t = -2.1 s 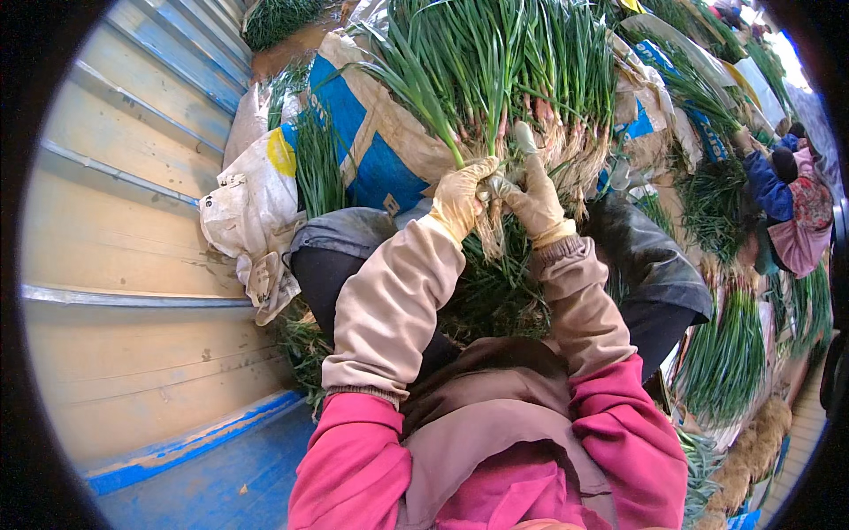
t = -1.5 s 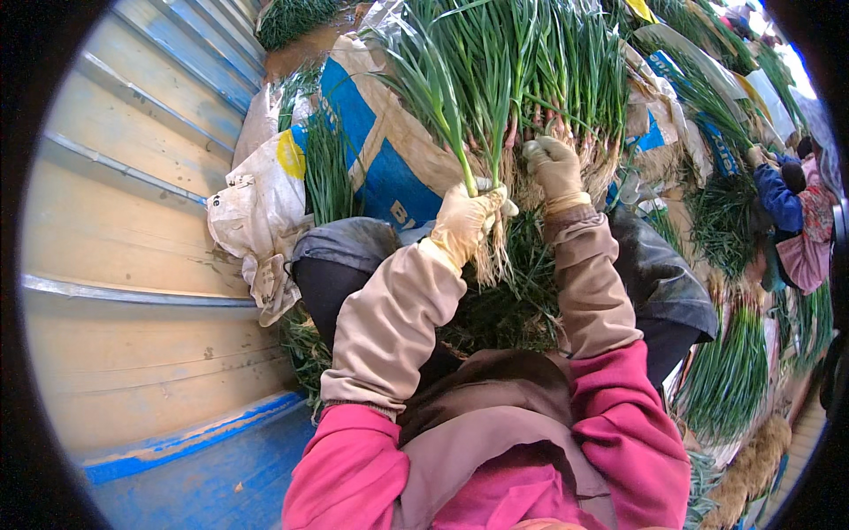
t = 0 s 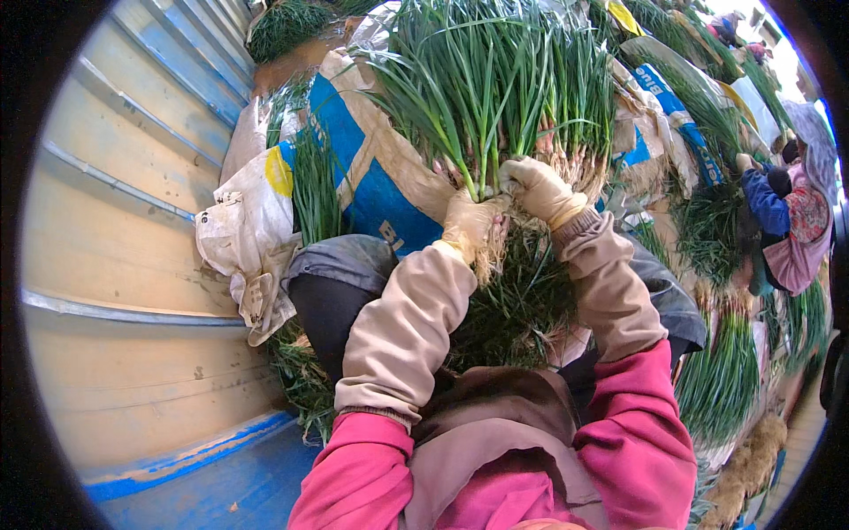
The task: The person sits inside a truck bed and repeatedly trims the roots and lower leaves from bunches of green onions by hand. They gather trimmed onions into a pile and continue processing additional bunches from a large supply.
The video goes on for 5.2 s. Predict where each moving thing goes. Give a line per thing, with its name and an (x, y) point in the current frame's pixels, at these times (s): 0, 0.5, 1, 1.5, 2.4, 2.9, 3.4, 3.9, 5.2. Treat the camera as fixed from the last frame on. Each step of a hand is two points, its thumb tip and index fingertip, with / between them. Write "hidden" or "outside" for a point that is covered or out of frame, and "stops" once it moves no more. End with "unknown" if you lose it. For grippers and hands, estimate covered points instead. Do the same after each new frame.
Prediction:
bunch of green onions: (472, 148) (468, 153) (477, 164) (474, 165) (487, 174) (489, 181) (477, 178) (474, 172) (458, 160)
left hand: (510, 197)/(504, 196) (492, 193)/(490, 196) (507, 208)/(505, 209) (487, 205)/(492, 207) (499, 209)/(504, 217) (515, 206)/(517, 207) (490, 218)/(508, 214) (493, 199)/(503, 208) (486, 184)/(490, 194)
right hand: (509, 185)/(504, 176) (519, 192)/(525, 192) (494, 189)/(503, 185) (509, 167)/(499, 166) (522, 202)/(521, 201) (519, 205)/(515, 204) (528, 275)/(539, 258) (504, 248)/(499, 242) (531, 266)/(532, 264)

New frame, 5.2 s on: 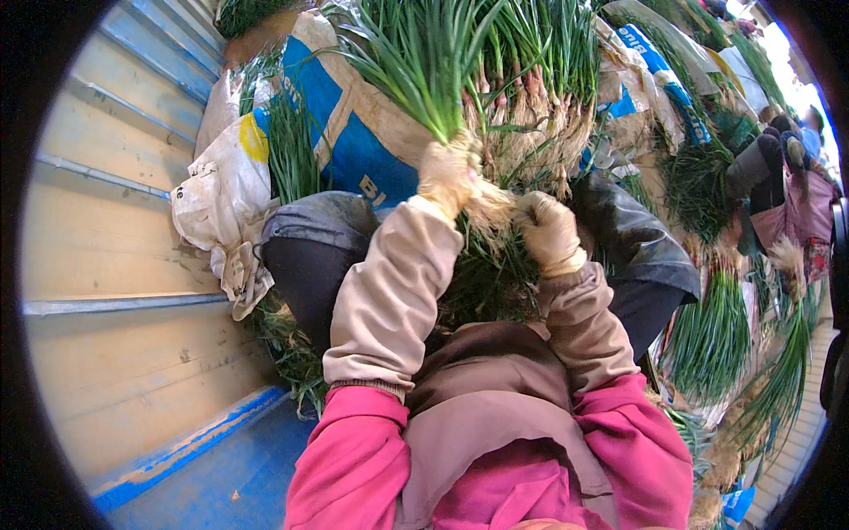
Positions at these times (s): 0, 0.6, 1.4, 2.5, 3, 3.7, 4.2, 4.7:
bunch of green onions: (438, 106) (449, 116) (426, 109) (430, 109) (434, 127) (433, 124) (426, 118) (439, 122)
left hand: (468, 129)/(472, 139) (497, 153)/(487, 159) (449, 136)/(460, 130) (479, 138)/(477, 139) (480, 156)/(480, 163) (471, 164)/(476, 171) (465, 145)/(466, 140) (481, 146)/(481, 159)
right hand: (519, 212)/(520, 210) (491, 170)/(488, 165) (526, 103)/(516, 103) (517, 133)/(521, 131) (528, 161)/(528, 155) (483, 139)/(478, 131) (479, 134)/(488, 125) (486, 129)/(481, 128)

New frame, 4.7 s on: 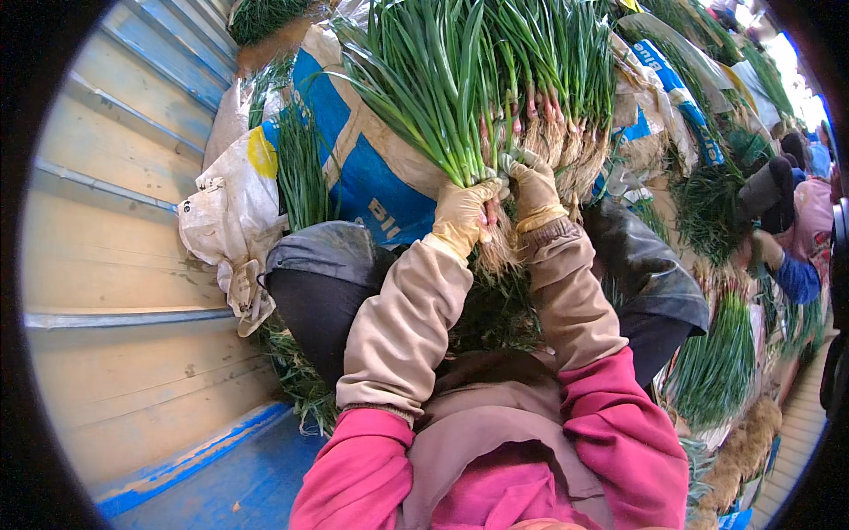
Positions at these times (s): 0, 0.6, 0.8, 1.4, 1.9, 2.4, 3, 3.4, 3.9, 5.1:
bunch of green onions: (455, 148) (461, 150) (468, 146) (468, 132) (503, 65) (485, 73) (480, 127) (474, 131) (471, 114) (473, 130)
left hand: (497, 176)/(497, 189) (498, 187)/(496, 208) (500, 192)/(508, 179) (508, 171)/(510, 162) (558, 98)/(552, 104) (526, 108)/(519, 109) (513, 164)/(519, 175) (503, 180)/(503, 190) (509, 150)/(512, 148) (504, 172)/(508, 170)
right hand: (503, 156)/(498, 155) (524, 132)/(517, 131) (521, 150)/(517, 145) (605, 124)/(605, 120) (667, 327)/(667, 326) (685, 200)/(682, 187) (527, 125)/(517, 124) (502, 145)/(501, 133) (546, 141)/(556, 135) (558, 102)/(555, 102)

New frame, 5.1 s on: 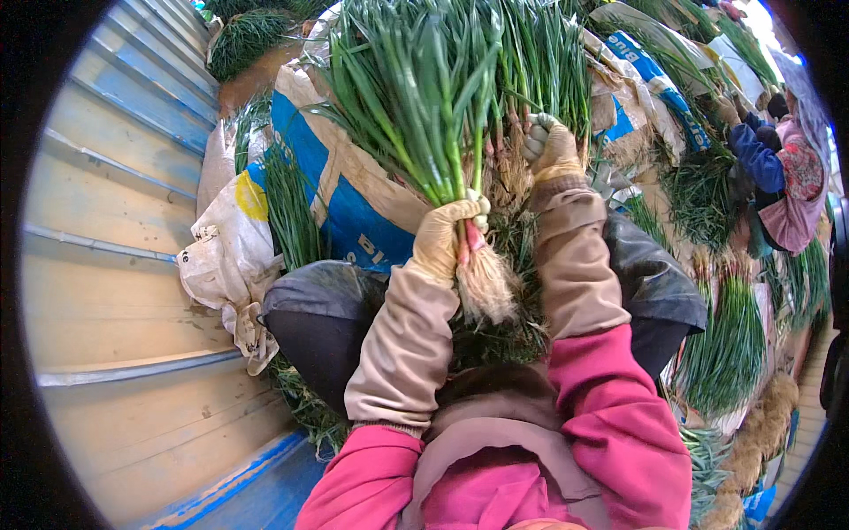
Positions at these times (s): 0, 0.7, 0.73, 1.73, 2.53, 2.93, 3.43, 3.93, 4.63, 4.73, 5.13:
bunch of green onions: (440, 162) (462, 158) (457, 159) (432, 145) (439, 137) (435, 133) (459, 154) (461, 167) (444, 176) (433, 158) (426, 154)
left hand: (476, 200)/(481, 197) (489, 190)/(504, 189) (487, 192)/(503, 191) (469, 183)/(488, 176) (481, 176)/(482, 168) (459, 169)/(472, 161) (492, 189)/(501, 185) (502, 202)/(516, 200) (490, 215)/(493, 204) (460, 201)/(468, 182) (449, 192)/(475, 180)
right hand: (527, 115)/(524, 115) (537, 185)/(529, 189) (539, 180)/(530, 188) (538, 154)/(541, 146) (524, 209)/(530, 205) (502, 121)/(512, 113) (532, 187)/(535, 179) (552, 205)/(549, 202) (528, 184)/(522, 183) (518, 232)/(515, 229) (486, 137)/(497, 131)

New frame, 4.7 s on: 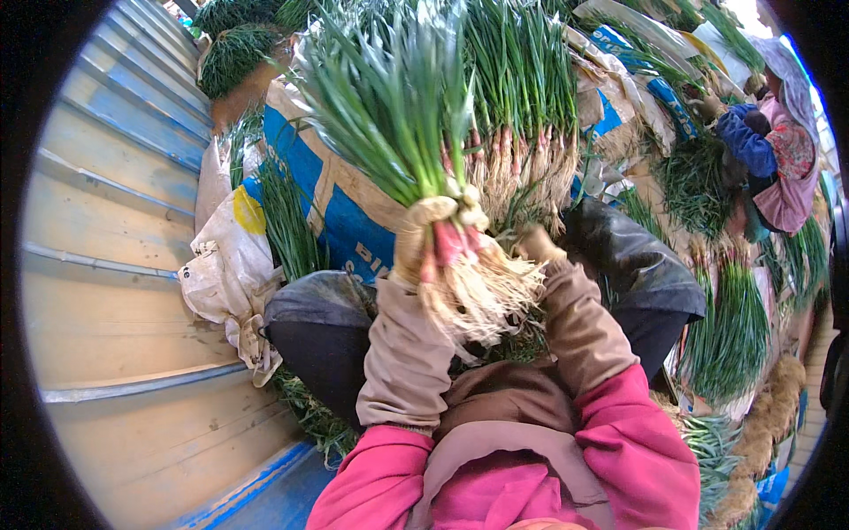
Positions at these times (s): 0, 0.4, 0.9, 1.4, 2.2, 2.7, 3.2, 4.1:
bunch of green onions: (418, 166) (413, 162) (440, 179) (447, 185) (431, 199) (418, 192) (395, 178) (413, 187)
left hand: (447, 206)/(454, 186) (437, 197)/(462, 184) (476, 210)/(496, 193) (477, 222)/(493, 211) (467, 240)/(476, 229) (445, 237)/(464, 219) (408, 214)/(446, 200) (447, 236)/(455, 235)
right hand: (510, 233)/(508, 230) (472, 141)/(483, 134) (557, 171)/(561, 152) (499, 233)/(500, 227) (489, 178)/(483, 174) (495, 224)/(490, 216) (466, 134)/(472, 129) (470, 200)/(470, 197)

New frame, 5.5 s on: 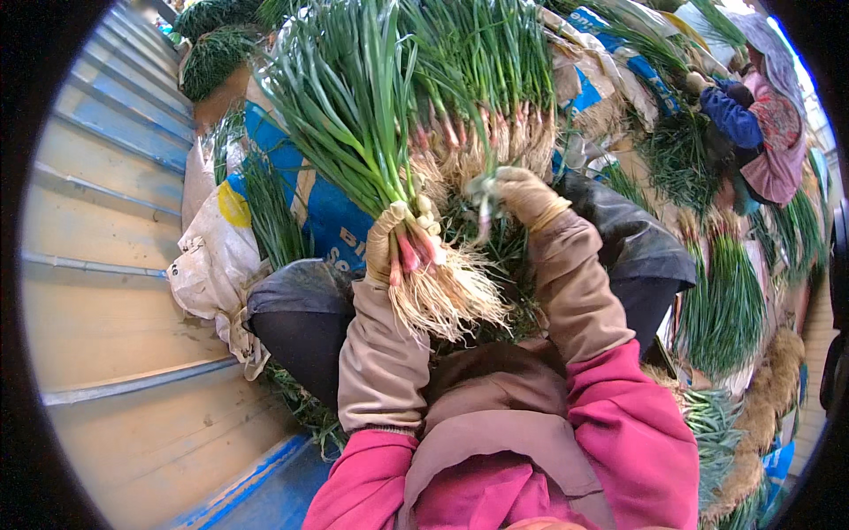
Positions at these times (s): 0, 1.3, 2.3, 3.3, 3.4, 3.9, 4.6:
bunch of green onions: (378, 175) (386, 166) (381, 180) (369, 186) (364, 188) (359, 191) (393, 188)
left hand: (405, 201)/(429, 201) (374, 212)/(405, 194) (377, 225)/(406, 230) (353, 224)/(385, 242) (346, 230)/(379, 244) (341, 231)/(378, 246) (434, 220)/(436, 202)
right hand: (486, 184)/(479, 185) (454, 156)/(435, 151) (432, 136)/(414, 151) (391, 187)/(387, 179) (427, 172)/(425, 168) (385, 196)/(378, 190) (482, 260)/(476, 258)

